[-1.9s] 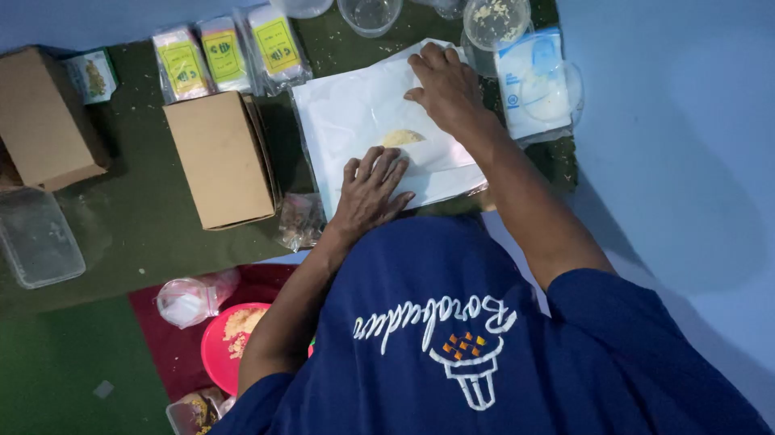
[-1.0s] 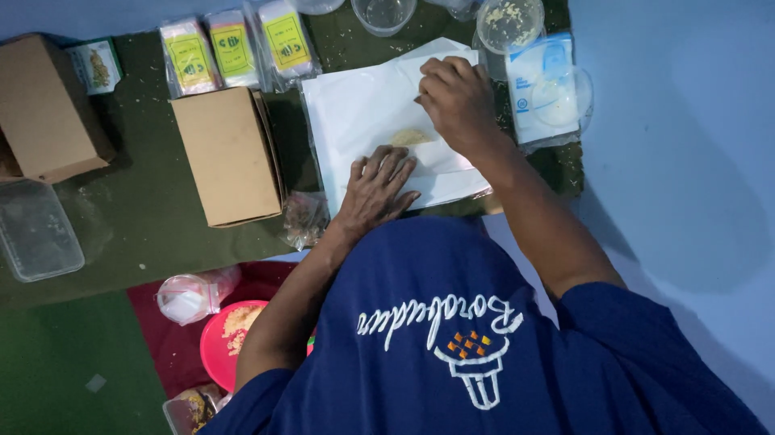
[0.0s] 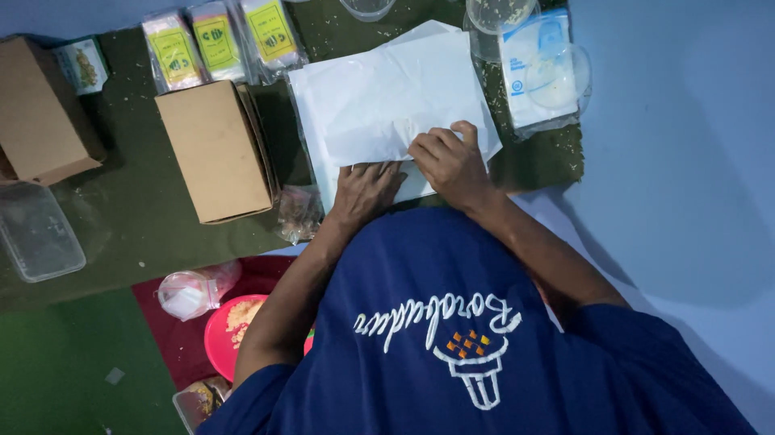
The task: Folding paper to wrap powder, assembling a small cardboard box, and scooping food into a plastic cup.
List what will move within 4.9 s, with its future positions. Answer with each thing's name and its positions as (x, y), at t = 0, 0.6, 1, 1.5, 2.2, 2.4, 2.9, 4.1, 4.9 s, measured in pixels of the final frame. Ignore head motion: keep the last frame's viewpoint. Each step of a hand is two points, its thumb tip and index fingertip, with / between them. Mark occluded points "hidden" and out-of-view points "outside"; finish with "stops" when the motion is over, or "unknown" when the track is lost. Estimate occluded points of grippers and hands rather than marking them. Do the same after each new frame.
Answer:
left hand: (397, 178)/(398, 167) (375, 159)/(381, 151) (356, 159)/(356, 160) (354, 159)/(360, 159) (381, 179)/(370, 151) (399, 182)/(391, 145) (405, 187)/(400, 153) (395, 183)/(394, 155) (401, 190)/(400, 155)
right hand: (410, 153)/(413, 147) (406, 155)/(413, 155) (408, 153)/(413, 153) (409, 155)/(413, 155) (410, 155)/(416, 154) (412, 157)/(417, 156) (414, 172)/(416, 163) (437, 153)/(452, 158) (432, 125)/(447, 132)

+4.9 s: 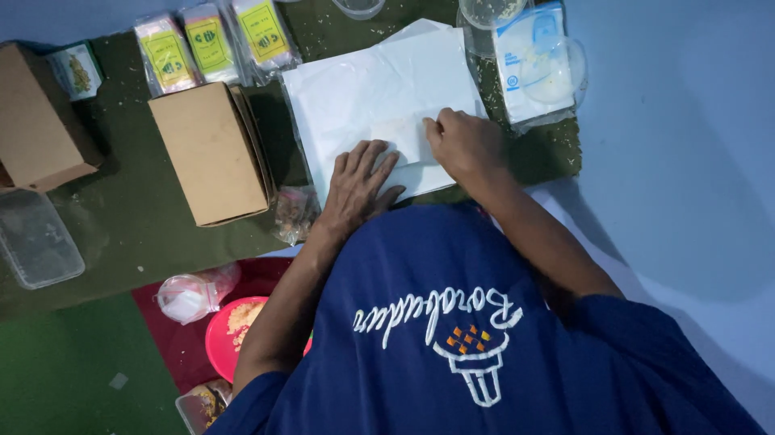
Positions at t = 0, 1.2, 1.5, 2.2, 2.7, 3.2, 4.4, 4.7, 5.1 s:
white paper wrapper with yellow food inside: (397, 139) (403, 138) (402, 139) (404, 140) (391, 139) (385, 143) (378, 147) (373, 149) (372, 149)
left hand: (400, 189)/(398, 154) (399, 187)/(397, 152) (398, 186)/(396, 152) (398, 186)/(395, 152) (399, 186)/(394, 154) (391, 179)/(382, 150) (360, 170)/(359, 149) (346, 151)/(334, 129) (347, 153)/(328, 131)
right hand: (430, 123)/(445, 130) (453, 121)/(461, 94) (462, 115)/(467, 110) (448, 127)/(451, 110) (407, 134)/(405, 117) (398, 130)/(393, 128) (374, 160)/(371, 129) stops

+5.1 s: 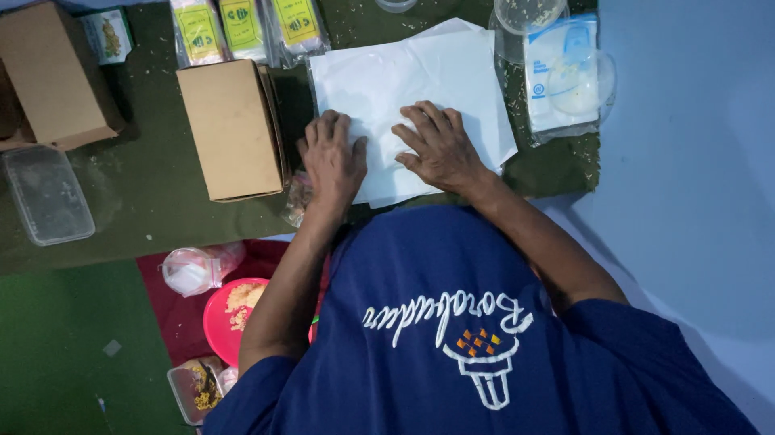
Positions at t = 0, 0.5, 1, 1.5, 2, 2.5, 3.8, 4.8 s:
white paper wrapper with yellow food inside: (390, 141) (387, 144) (388, 146) (387, 146) (396, 142) (412, 143) (415, 140) (418, 138)
left hand: (364, 142)/(348, 119) (357, 137)/(350, 133) (363, 142)/(348, 151) (373, 145)/(367, 139) (386, 131)/(389, 133) (404, 110)/(410, 131) (397, 146)/(394, 123) (426, 164)/(407, 117)
right hand: (392, 156)/(393, 123) (389, 157)/(390, 132) (390, 157)/(390, 125) (389, 156)/(392, 125) (389, 158)/(393, 113) (393, 172)/(407, 105) (433, 120)/(437, 123) (419, 146)/(422, 111)

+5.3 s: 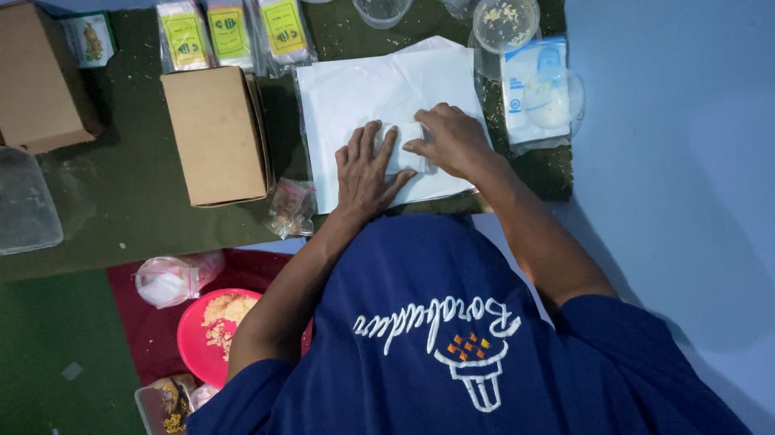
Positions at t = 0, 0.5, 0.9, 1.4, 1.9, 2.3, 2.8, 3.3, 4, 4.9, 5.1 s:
white paper wrapper with yellow food inside: (409, 147) (406, 149) (405, 150) (402, 149) (459, 69) (444, 80) (441, 77) (436, 89) (436, 89) (433, 84) (433, 83)
left hand: (413, 172)/(394, 128) (411, 173)/(397, 132) (407, 174)/(392, 132) (407, 175)/(383, 130) (408, 173)/(384, 136) (403, 172)/(390, 145) (399, 169)/(392, 148) (176, 126)/(161, 102) outside outside outside
right hand: (409, 147)/(416, 117) (405, 150)/(417, 129) (403, 147)/(415, 129) (396, 149)/(404, 132) (446, 79)/(465, 56) (429, 113)/(430, 92) (414, 108)/(431, 95) (416, 112)/(429, 99) (422, 108)/(428, 95) (413, 104)/(424, 92) (416, 104)/(426, 92)

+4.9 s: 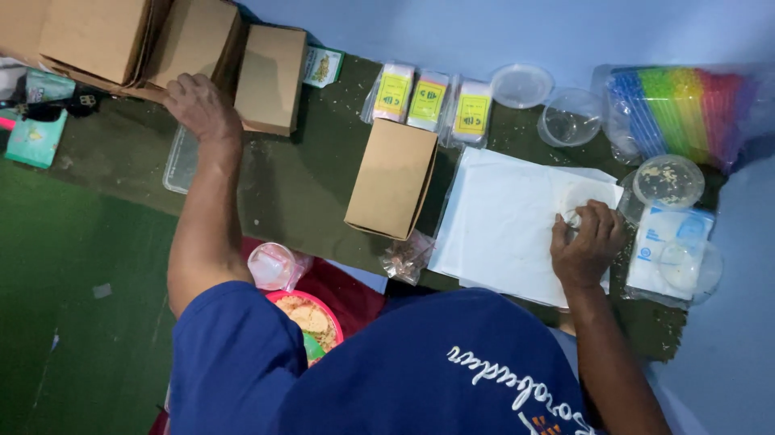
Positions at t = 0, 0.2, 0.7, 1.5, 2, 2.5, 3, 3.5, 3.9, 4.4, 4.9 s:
white paper wrapper with yellow food inside: (582, 204) (582, 203) (585, 204) (598, 205) (592, 202) stops
brown cardboard clamshell box: (194, 48) (196, 46) (224, 56) (543, 155) (540, 223) (517, 229) (516, 228) (523, 223) (534, 225) (511, 218) (503, 221)
left hand: (198, 87)/(197, 85) (199, 88)/(197, 83) (241, 94)/(223, 96) (498, 211)/(498, 211) (533, 265)/(532, 247) (493, 239)/(478, 215) (486, 231)/(479, 213) (496, 227)/(493, 212) (506, 226)/(498, 210) (489, 234)/(465, 197) (439, 218)/(443, 217)
right hand: (563, 214)/(579, 210) (565, 215)/(580, 210) (565, 212)/(580, 212) (570, 222)/(585, 212) (567, 248)/(569, 237) (541, 250)/(554, 231) (544, 248)/(556, 225) (544, 239)/(573, 219) (520, 248)/(538, 216) (511, 242)/(519, 222) (553, 236)/(577, 209)

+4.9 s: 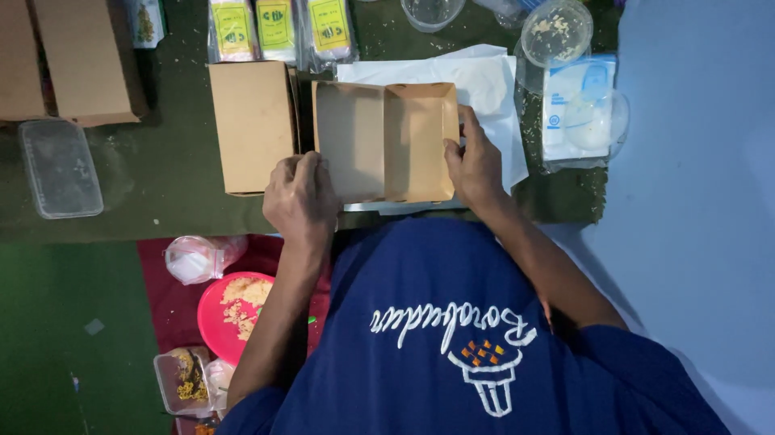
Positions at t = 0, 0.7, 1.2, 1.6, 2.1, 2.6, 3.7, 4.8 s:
white paper wrapper with yellow food inside: (482, 87) (482, 87) (482, 87) (482, 87) (482, 87) (476, 87) (485, 107) (403, 111)
brown cardboard clamshell box: (385, 141) (372, 140) (372, 139) (373, 133) (375, 126) (375, 125) (375, 124) (369, 125)
left hand: (316, 161)/(318, 159) (338, 163)/(328, 155) (426, 199)/(425, 188) (397, 188)/(400, 190) (394, 178)/(399, 185) (393, 182)/(400, 181) (391, 180)/(394, 181) (400, 181)/(404, 180)
right hand: (451, 139)/(463, 102) (434, 141)/(450, 112) (441, 135)/(453, 116) (443, 133)/(453, 118) (473, 104)/(471, 91) (475, 102)/(471, 55) (481, 110)/(508, 83) (410, 140)/(406, 110)

